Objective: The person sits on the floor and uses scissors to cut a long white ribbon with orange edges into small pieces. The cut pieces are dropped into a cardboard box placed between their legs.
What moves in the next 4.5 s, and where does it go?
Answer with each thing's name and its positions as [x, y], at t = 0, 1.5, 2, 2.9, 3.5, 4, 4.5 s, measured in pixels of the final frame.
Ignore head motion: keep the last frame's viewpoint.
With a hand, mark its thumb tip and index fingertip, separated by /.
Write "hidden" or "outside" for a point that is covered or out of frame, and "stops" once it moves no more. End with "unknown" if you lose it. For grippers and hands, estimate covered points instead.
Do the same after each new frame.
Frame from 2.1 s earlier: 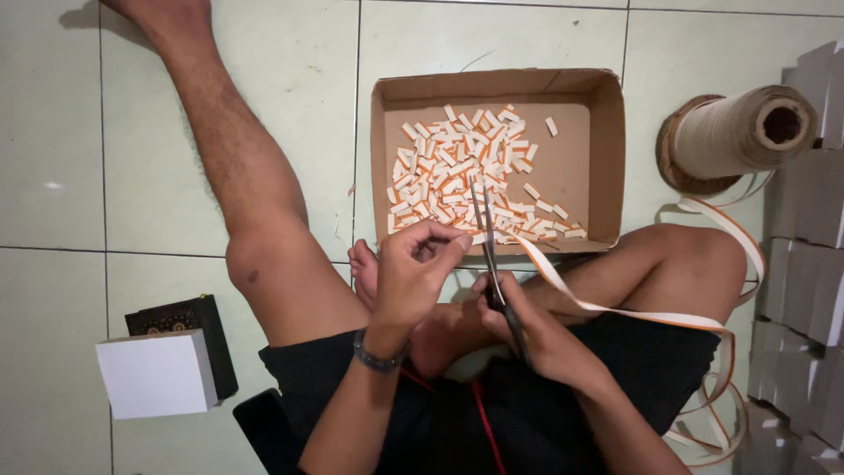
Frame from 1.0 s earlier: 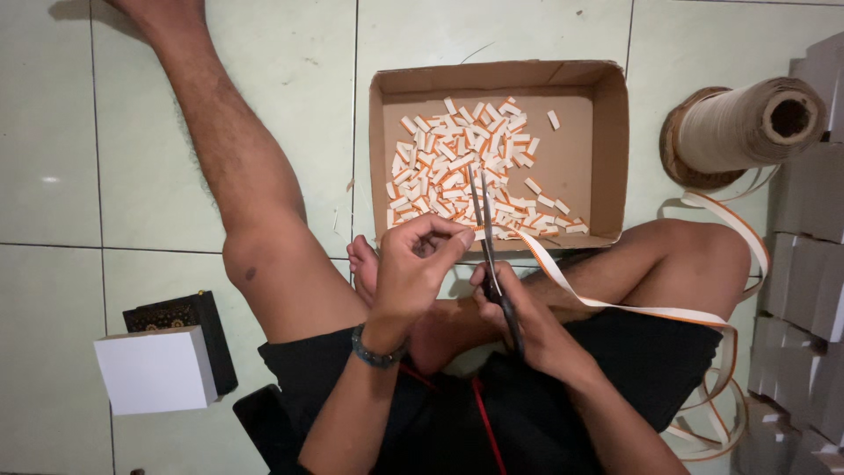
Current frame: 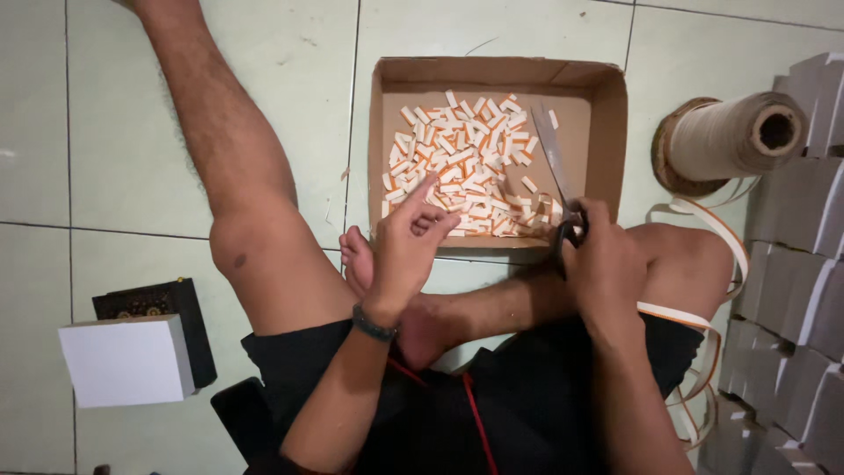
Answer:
large scissors with black handles: [564, 206] [540, 215] [558, 223] [592, 227] [585, 232] [589, 237] [572, 244]
left hand: [454, 217]/[435, 175] [488, 242]/[493, 232] [490, 242]/[494, 234] [501, 252]/[502, 243] [502, 252]/[507, 250] [506, 257]/[513, 246] [519, 266]/[521, 244]
right hand: [565, 242]/[580, 210] [513, 249]/[534, 220] [517, 253]/[536, 225] [527, 259]/[554, 229] [519, 260]/[545, 232] [518, 263]/[543, 237] [520, 274]/[546, 241]

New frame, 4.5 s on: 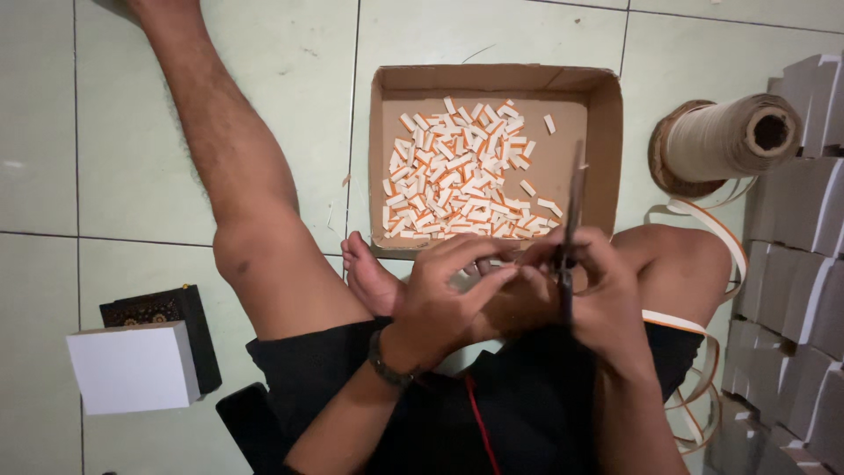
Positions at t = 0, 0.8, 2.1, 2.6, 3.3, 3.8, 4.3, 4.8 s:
large scissors with black handles: [568, 245] [513, 322] [516, 265] [514, 259] [518, 247] [561, 212] [615, 223] [538, 229]
long white ribbon with orange edges: [659, 318] [585, 280] [611, 291] [610, 288] [623, 268] [663, 292] [555, 247] [672, 321]
left hand: [516, 267]/[518, 246] [468, 230]/[467, 225] [504, 242]/[508, 241] [505, 241]/[509, 242] [480, 223]/[484, 216] [468, 221]/[471, 205] [504, 241]/[510, 236] [514, 254]/[521, 254]
right hand: [518, 275]/[542, 243] [502, 369]/[507, 349] [496, 329]/[495, 295] [493, 323]/[494, 291] [493, 284]/[507, 254] [564, 249]/[577, 219] [563, 261]/[573, 231] [529, 272]/[540, 220]

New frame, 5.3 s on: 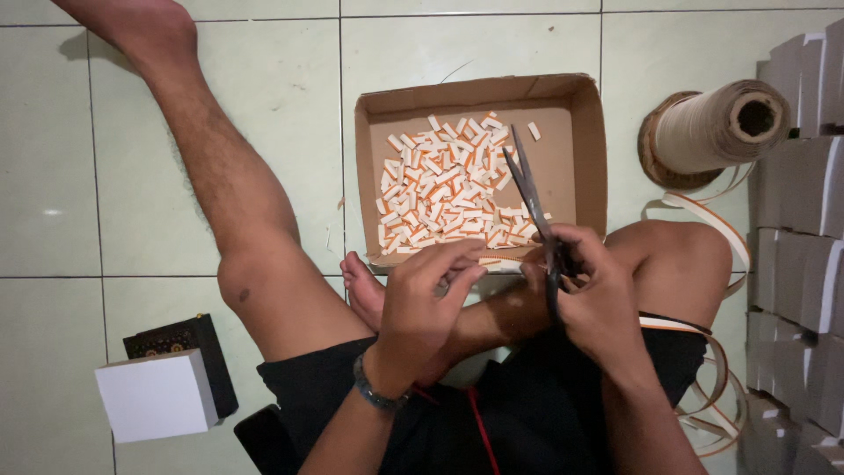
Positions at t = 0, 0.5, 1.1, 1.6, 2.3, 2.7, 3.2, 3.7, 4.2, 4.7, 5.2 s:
large scissors with black handles: [543, 232] [545, 235] [540, 242] [562, 254] [637, 290] [622, 285] [618, 285] [619, 285] [621, 273] [621, 271] [616, 276]
long white ribbon with orange edges: [655, 323] [661, 323] [662, 320] [663, 321] [542, 301] [535, 305] [532, 304] [539, 305] [586, 307] [537, 304] [560, 304]
left hand: [483, 267]/[485, 247] [492, 267]/[495, 256] [492, 271]/[503, 272] [507, 278]/[514, 273] [521, 304]/[522, 293] [515, 304]/[523, 297] [524, 306]/[527, 298] [513, 313]/[532, 313] [513, 316]/[537, 307] [518, 314]/[533, 311] [509, 309]/[527, 306]
right hand: [523, 270]/[544, 229] [520, 276]/[539, 236] [522, 282]/[536, 240] [516, 286]/[538, 244] [557, 306]/[591, 280] [546, 314]/[574, 281] [547, 312]/[578, 279] [545, 306]/[569, 285] [550, 307]/[586, 271] [549, 303]/[579, 266] [544, 311]/[570, 276]

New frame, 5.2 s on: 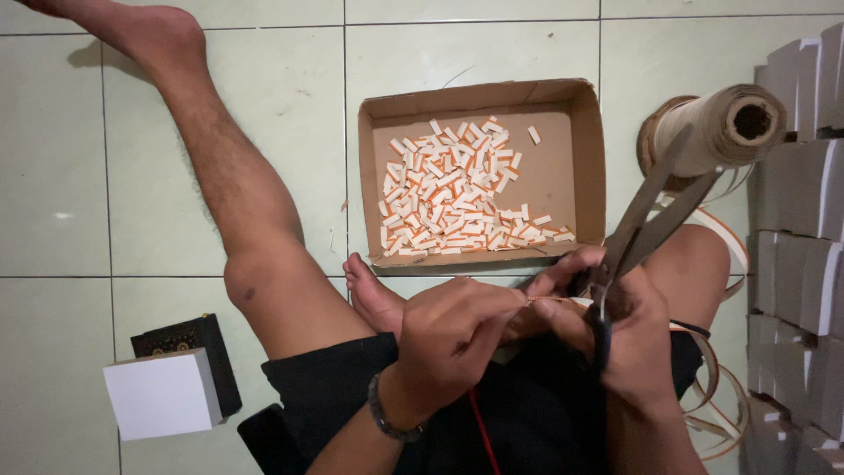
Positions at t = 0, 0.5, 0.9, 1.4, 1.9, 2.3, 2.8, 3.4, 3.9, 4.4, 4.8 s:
large scissors with black handles: [609, 273] [609, 276] [612, 271] [617, 270] [625, 269] [631, 274] [602, 278] [626, 259] [515, 344] [492, 278] [490, 275]
long white ribbon with orange edges: [554, 300] [540, 299] [543, 298] [543, 298] [542, 299] [539, 300] [551, 297] [538, 283] [545, 271] [566, 281] [571, 280]
left hand: [504, 305]/[523, 302] [506, 304]/[518, 306] [507, 307]/[520, 310] [508, 310]/[524, 308] [508, 310]/[523, 305] [513, 308]/[520, 301] [510, 300]/[524, 296] [494, 287]/[500, 286] [431, 243]/[434, 242] [465, 260]/[471, 261] [469, 258]/[473, 260]
right hand: [540, 308]/[565, 274] [550, 307]/[577, 266] [552, 305]/[577, 263] [547, 304]/[582, 266] [550, 302]/[580, 268] [551, 302]/[588, 269] [536, 300]/[561, 278] [566, 289]/[579, 254] [516, 402]/[508, 367] [484, 343]/[477, 315] [482, 344]/[473, 305]

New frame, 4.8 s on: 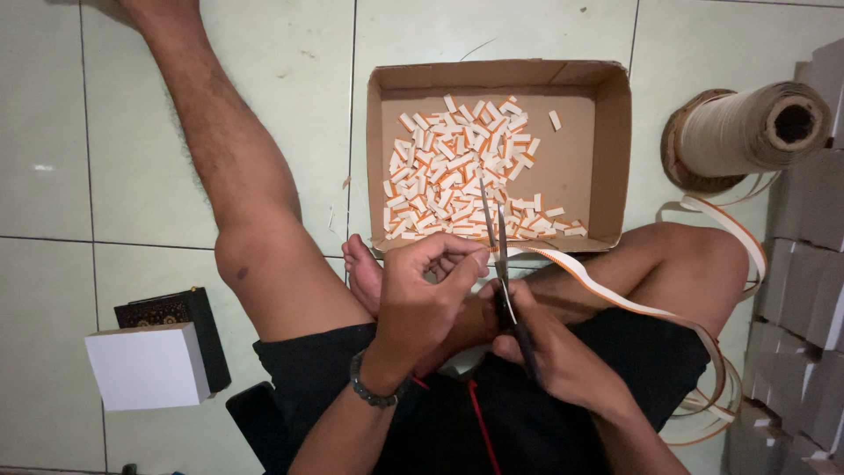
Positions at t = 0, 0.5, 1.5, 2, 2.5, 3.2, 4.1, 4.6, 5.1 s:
large scissors with black handles: [502, 270] [503, 275] [490, 259] [534, 218] [600, 211] [568, 244] [586, 247] [585, 252] [630, 277]
long white ribbon with orange edges: [589, 282] [594, 283] [591, 269] [639, 291] [531, 241] [516, 256] [516, 266] [516, 277] [524, 291]
left hand: [484, 253]/[488, 255] [487, 253]/[489, 255] [468, 240]/[477, 233] [450, 230]/[448, 205] [481, 247]/[488, 249] [488, 255]/[495, 250] [495, 262]/[505, 247] [494, 271]/[506, 270] [507, 284]/[509, 282]
right hand: [490, 343]/[481, 300] [495, 341]/[479, 312] [477, 310]/[473, 285] [540, 256]/[546, 220] [554, 242]/[567, 212] [528, 263]/[554, 228] [528, 275]/[558, 241] [509, 284]/[542, 248] [545, 295]/[598, 268]

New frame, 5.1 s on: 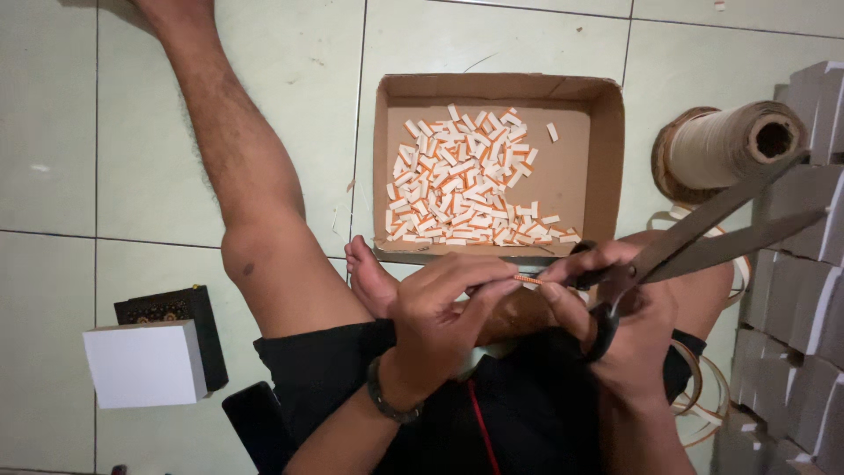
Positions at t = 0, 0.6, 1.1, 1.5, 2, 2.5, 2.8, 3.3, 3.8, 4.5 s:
large scissors with black handles: [626, 274] [592, 267] [510, 328] [503, 265] [502, 263] [506, 263] [506, 263] [507, 258] [537, 232] [590, 212]
long white ribbon with orange edges: [530, 281] [528, 278] [562, 272] [585, 277] [588, 274] [590, 276] [590, 280] [598, 267] [625, 286] [536, 225]
left hand: [513, 277]/[515, 276] [516, 281]/[519, 281] [455, 222]/[455, 217] [479, 248]/[484, 245] [485, 243]/[490, 240] [488, 245]/[493, 242] [487, 245]/[492, 243] [492, 245]/[495, 239] [481, 231]/[478, 212] [491, 239]/[487, 206]
right hand: [546, 292]/[596, 265] [536, 293]/[566, 262] [499, 376]/[501, 345] [489, 328]/[482, 306] [487, 331]/[481, 298] [490, 330]/[483, 293] [491, 329]/[485, 298] [493, 317]/[485, 292] [512, 264]/[532, 233] [549, 242]/[556, 218]

